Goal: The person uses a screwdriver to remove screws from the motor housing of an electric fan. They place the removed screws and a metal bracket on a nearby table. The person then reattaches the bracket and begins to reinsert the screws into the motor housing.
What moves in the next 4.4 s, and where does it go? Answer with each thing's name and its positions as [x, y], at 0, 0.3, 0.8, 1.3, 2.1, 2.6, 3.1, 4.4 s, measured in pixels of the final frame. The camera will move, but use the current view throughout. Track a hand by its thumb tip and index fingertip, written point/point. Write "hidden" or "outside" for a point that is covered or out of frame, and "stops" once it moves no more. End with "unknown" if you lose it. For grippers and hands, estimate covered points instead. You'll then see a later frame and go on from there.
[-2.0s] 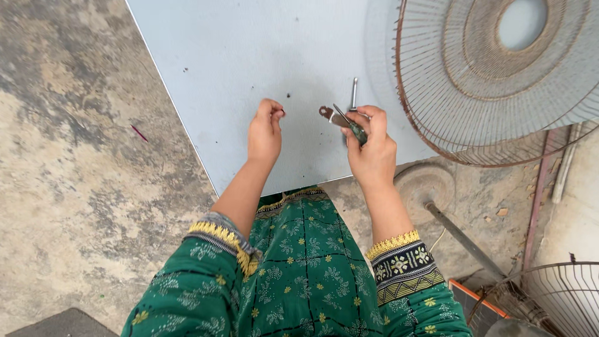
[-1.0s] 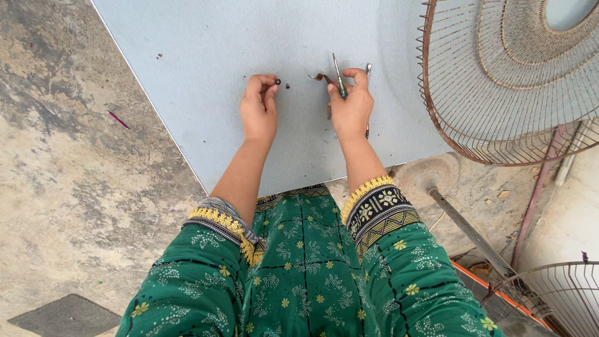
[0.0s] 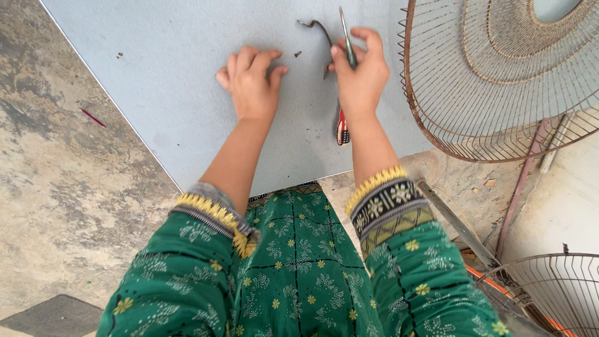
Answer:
small green screwdriver: [348, 43] [338, 97] [337, 99] [347, 110] [343, 111] [310, 120] [233, 137] hidden
red flag-pattern screwdriver: [343, 114] [343, 114] [343, 114] [343, 114] [343, 114] [343, 114] [343, 114] outside
small dark screw: [298, 54] [298, 54] [298, 54] [305, 48] [317, 38] [325, 39] stops
left hand: [283, 69]/[278, 58] [274, 83]/[265, 71] [283, 77]/[276, 74] [316, 45]/[310, 32] [313, 42]/[309, 38] [261, 113]/[248, 102] [237, 128]/[196, 117] outside
right hand: [334, 49]/[352, 35] [329, 95]/[350, 84] [331, 102]/[351, 89] [338, 111]/[358, 99] [334, 112]/[352, 100] [308, 128]/[317, 105] [274, 152]/[279, 121] outside

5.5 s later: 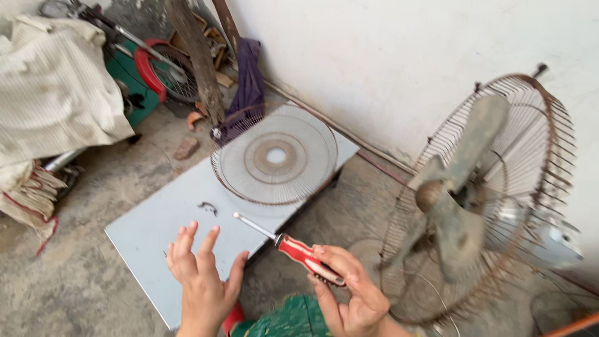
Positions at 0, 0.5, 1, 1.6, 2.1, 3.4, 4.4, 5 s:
red flag-pattern screwdriver: [292, 248] [384, 283] [516, 286] outside outside [578, 85] [577, 107] [576, 109]
left hand: [246, 258]/[216, 231] [259, 271]/[233, 246] [268, 269]/[243, 243] [439, 252]/[436, 231] [487, 234]/[489, 212] [499, 151]/[505, 140] [451, 149]/[470, 119] [443, 151]/[458, 118]
right hand: [318, 276]/[352, 260] [381, 295]/[427, 267] [478, 293]/[521, 274] outside outside [560, 93]/[586, 61] [548, 109]/[572, 76] [547, 111]/[570, 73]

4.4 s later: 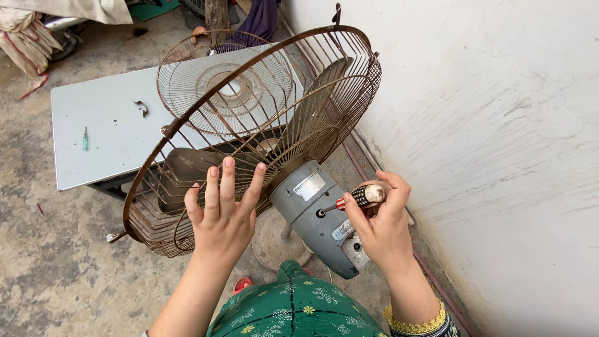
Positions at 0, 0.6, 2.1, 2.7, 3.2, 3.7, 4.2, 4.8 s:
red flag-pattern screwdriver: [348, 201] [344, 202] [335, 199] [332, 203] [336, 199] [334, 204] [332, 200] [326, 201]
left hand: [241, 191]/[259, 165] [232, 187]/[253, 161] stops
right hand: [348, 199]/[379, 174] [342, 199]/[374, 169] [324, 200]/[336, 181] [318, 207]/[328, 190] [326, 194]/[348, 187] [329, 212]/[339, 193] [323, 201]/[344, 186] [316, 206]/[334, 188]

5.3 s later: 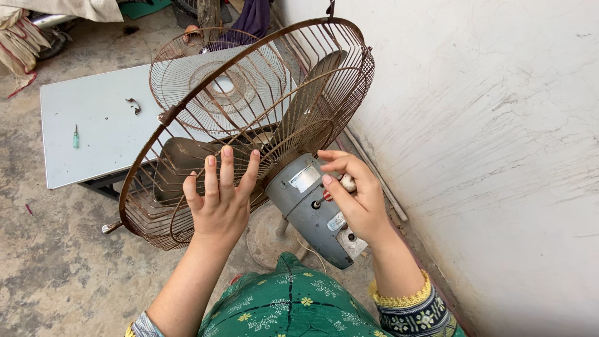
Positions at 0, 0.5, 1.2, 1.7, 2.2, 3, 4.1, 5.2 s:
red flag-pattern screwdriver: [333, 191] [330, 192] [333, 188] [332, 189] [329, 191] [337, 191] [333, 194] [342, 199]
right hand: [322, 182]/[323, 168] [320, 205]/[306, 153] [328, 179]/[331, 148] [318, 202]/[318, 140] [332, 214]/[292, 178] [331, 182]/[358, 152] [320, 204]/[338, 177] [343, 195]/[360, 168]

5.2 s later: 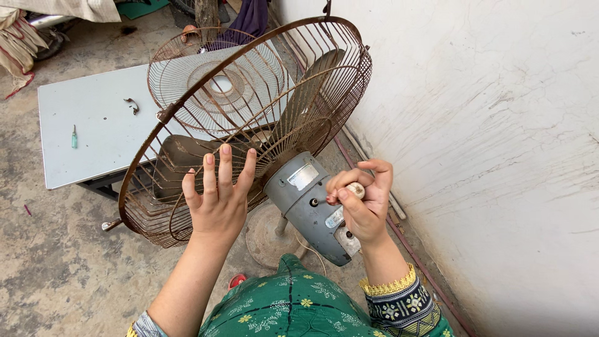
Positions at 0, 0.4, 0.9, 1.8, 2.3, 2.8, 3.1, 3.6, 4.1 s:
red flag-pattern screwdriver: [341, 196] [348, 199] [355, 230] [368, 211] [357, 211] [354, 192] [348, 192] [346, 190] [340, 186]
left hand: [232, 174]/[249, 149] [229, 173]/[247, 148] [241, 178]/[254, 152] [319, 219]/[321, 193] [312, 222]/[311, 198] [307, 224]/[298, 187] [308, 216]/[300, 182] [306, 215]/[297, 180] [304, 216]/[295, 181]
right hand: [342, 192]/[359, 165] [353, 198]/[360, 159] [358, 209]/[371, 187] [398, 215]/[415, 187] [357, 220]/[368, 178] [354, 194]/[378, 157] [350, 192]/[373, 154] [346, 190]/[365, 148] [333, 184]/[353, 148]

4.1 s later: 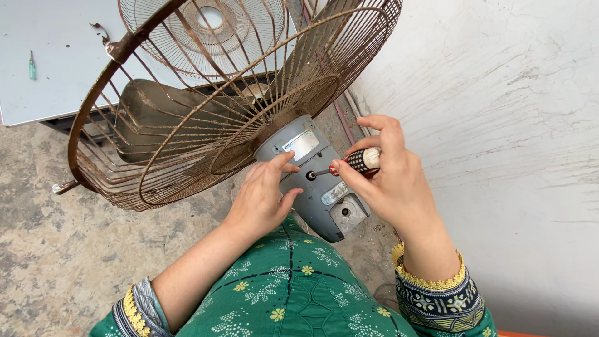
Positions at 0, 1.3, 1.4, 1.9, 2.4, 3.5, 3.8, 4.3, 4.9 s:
red flag-pattern screwdriver: [344, 166] [338, 169] [336, 168] [324, 188] [323, 164] [333, 172] [324, 173] [333, 169] [327, 167]
right hand: [337, 162]/[364, 122] [330, 178]/[342, 131] [326, 171]/[340, 131] [315, 200]/[304, 153] [304, 148]/[312, 109] [331, 162]/[371, 132] [335, 181]/[375, 135] [348, 165]/[362, 156] [326, 167]/[353, 153]

